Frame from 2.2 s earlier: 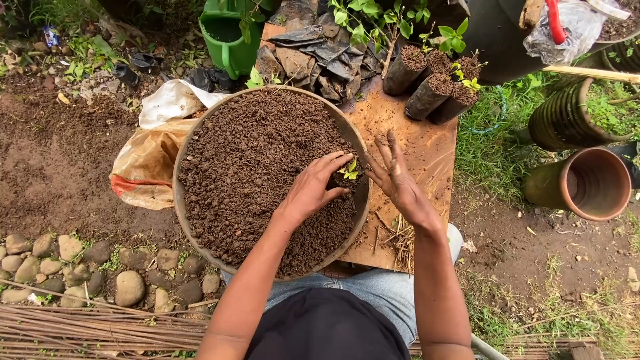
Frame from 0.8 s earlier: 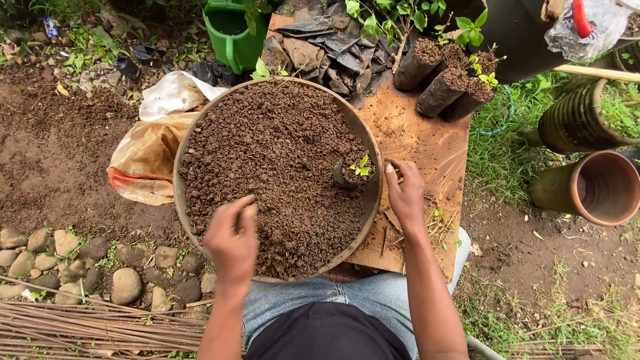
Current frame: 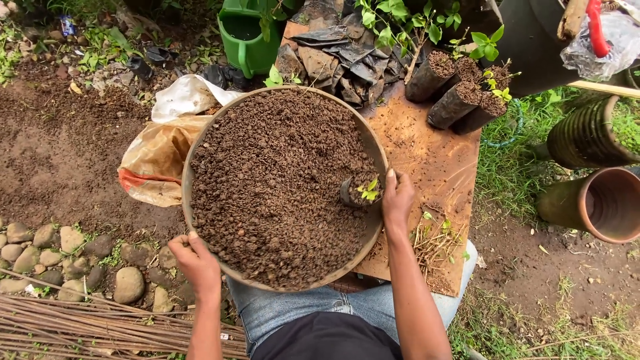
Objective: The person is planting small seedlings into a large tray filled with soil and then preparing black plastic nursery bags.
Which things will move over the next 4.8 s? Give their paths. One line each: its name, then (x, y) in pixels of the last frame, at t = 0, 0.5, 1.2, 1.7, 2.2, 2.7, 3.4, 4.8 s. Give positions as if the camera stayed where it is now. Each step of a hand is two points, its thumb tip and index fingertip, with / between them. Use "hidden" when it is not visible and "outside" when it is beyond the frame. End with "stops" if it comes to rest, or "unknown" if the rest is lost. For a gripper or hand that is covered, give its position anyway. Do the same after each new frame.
left hand: (193, 236)/(195, 240) (177, 227)/(171, 229) (377, 210)/(342, 174) (376, 206)/(348, 169) (372, 207)/(348, 167) (368, 210)/(349, 168) (359, 198)/(357, 171) (358, 196)/(361, 174)
right hand: (392, 173)/(387, 177) (370, 151)/(371, 138) (359, 158)/(353, 145) (380, 189)/(381, 172) (369, 196)/(371, 177) (364, 199)/(362, 195) (386, 199)/(381, 191) (378, 190)/(376, 170)

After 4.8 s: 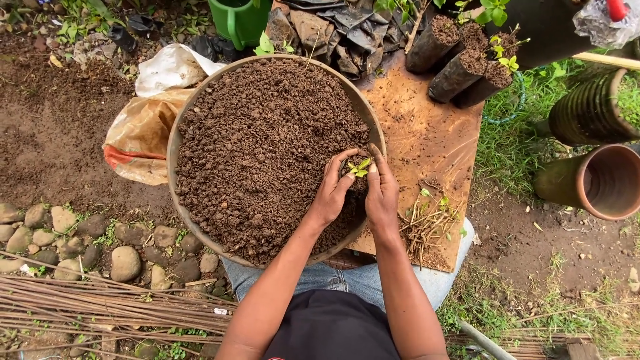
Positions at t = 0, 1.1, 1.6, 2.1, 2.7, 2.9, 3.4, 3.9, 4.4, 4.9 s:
left hand: (354, 172)/(357, 149) (337, 168)/(350, 147) (331, 160)/(360, 147) (314, 155)/(343, 144) (347, 163)/(358, 147) (350, 165)/(358, 149) (350, 162)/(359, 149) (351, 164)/(358, 149) (362, 193)/(357, 179) (358, 195)/(358, 176)
right hand: (374, 166)/(373, 145) (345, 190)/(361, 143) (344, 191)/(366, 147) (341, 192)/(371, 139) (386, 175)/(385, 150) (379, 168)/(371, 150) (384, 159)/(372, 150) (368, 164)/(368, 152) (392, 187)/(388, 167) (374, 197)/(367, 179)

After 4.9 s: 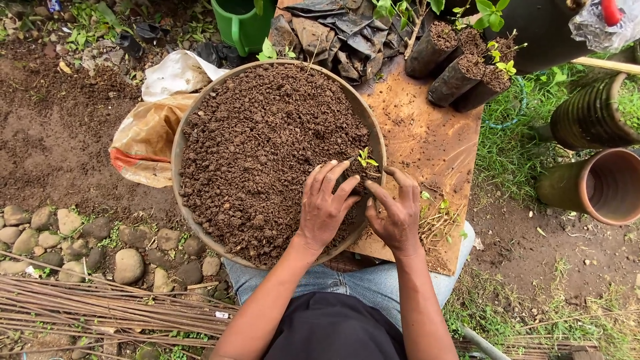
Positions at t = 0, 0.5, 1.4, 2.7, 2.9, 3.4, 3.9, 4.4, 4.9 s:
left hand: (359, 197)/(358, 178) (242, 182)/(250, 170) (286, 188)/(296, 179) (345, 175)/(360, 156) (345, 172)/(359, 156) (350, 166)/(364, 157) (353, 168)/(363, 155) (377, 193)/(356, 145) (377, 194)/(356, 149)
right hand: (374, 198)/(367, 180) (309, 202)/(306, 186) (362, 143)/(353, 133) (376, 166)/(373, 162) (376, 168)/(372, 162) (390, 170)/(385, 143) (384, 156)/(379, 140) (385, 148)/(373, 138) (380, 156)/(372, 144)

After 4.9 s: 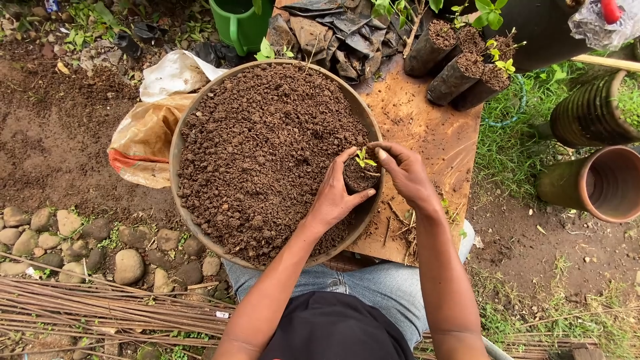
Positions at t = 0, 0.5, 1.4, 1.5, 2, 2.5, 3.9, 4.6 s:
left hand: (376, 194)/(354, 149) (374, 197)/(355, 153) (366, 194)/(344, 154) (369, 196)/(343, 153) (367, 193)/(349, 152) (362, 192)/(356, 160) (359, 195)/(358, 155) (357, 196)/(340, 154)
right hand: (379, 156)/(371, 144) (372, 161)/(363, 143) (345, 140)/(342, 130) (354, 142)/(349, 132) (381, 113)/(349, 135) (400, 135)/(346, 144) (390, 180)/(365, 153) (362, 138)/(358, 128)

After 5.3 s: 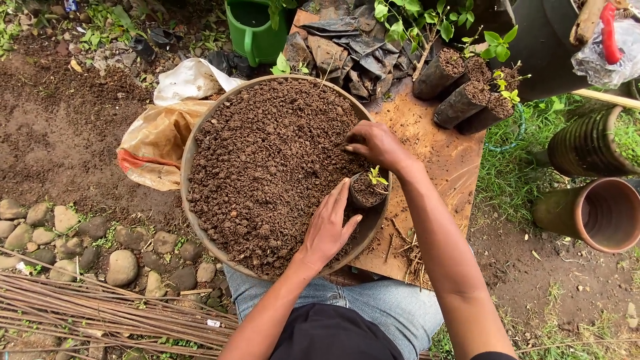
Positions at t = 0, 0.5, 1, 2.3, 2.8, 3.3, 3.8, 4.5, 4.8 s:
left hand: (362, 216)/(351, 179) (363, 216)/(350, 179) (365, 213)/(349, 174) (363, 211)/(360, 175) (358, 216)/(359, 174) (360, 215)/(346, 166) (361, 216)/(358, 169) (348, 210)/(347, 164) (303, 189)/(309, 163)
right hand: (348, 150)/(347, 144) (353, 155)/(351, 145) (379, 203)/(375, 193) (365, 214)/(372, 194) (357, 220)/(365, 192) (355, 214)/(362, 184) (362, 226)/(365, 195) (377, 221)/(378, 210) (336, 228)/(334, 223)

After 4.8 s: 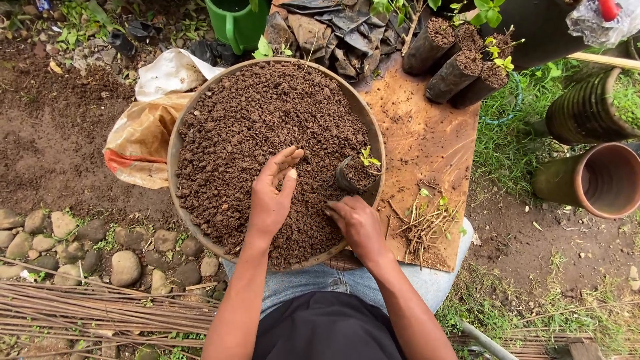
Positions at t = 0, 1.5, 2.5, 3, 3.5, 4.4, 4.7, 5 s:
left hand: (292, 175)/(295, 148) (365, 179)/(350, 152) (338, 180)/(337, 162) (358, 178)/(348, 157) (371, 178)/(352, 153) (381, 194)/(351, 149) (348, 171)/(359, 153) (348, 174)/(364, 153)
right hand: (330, 212)/(328, 207) (380, 190)/(378, 179) (338, 233)/(330, 230) (376, 186)/(377, 179) (370, 200)/(373, 174) (364, 194)/(376, 157) (352, 197)/(382, 169) (355, 191)/(383, 168)

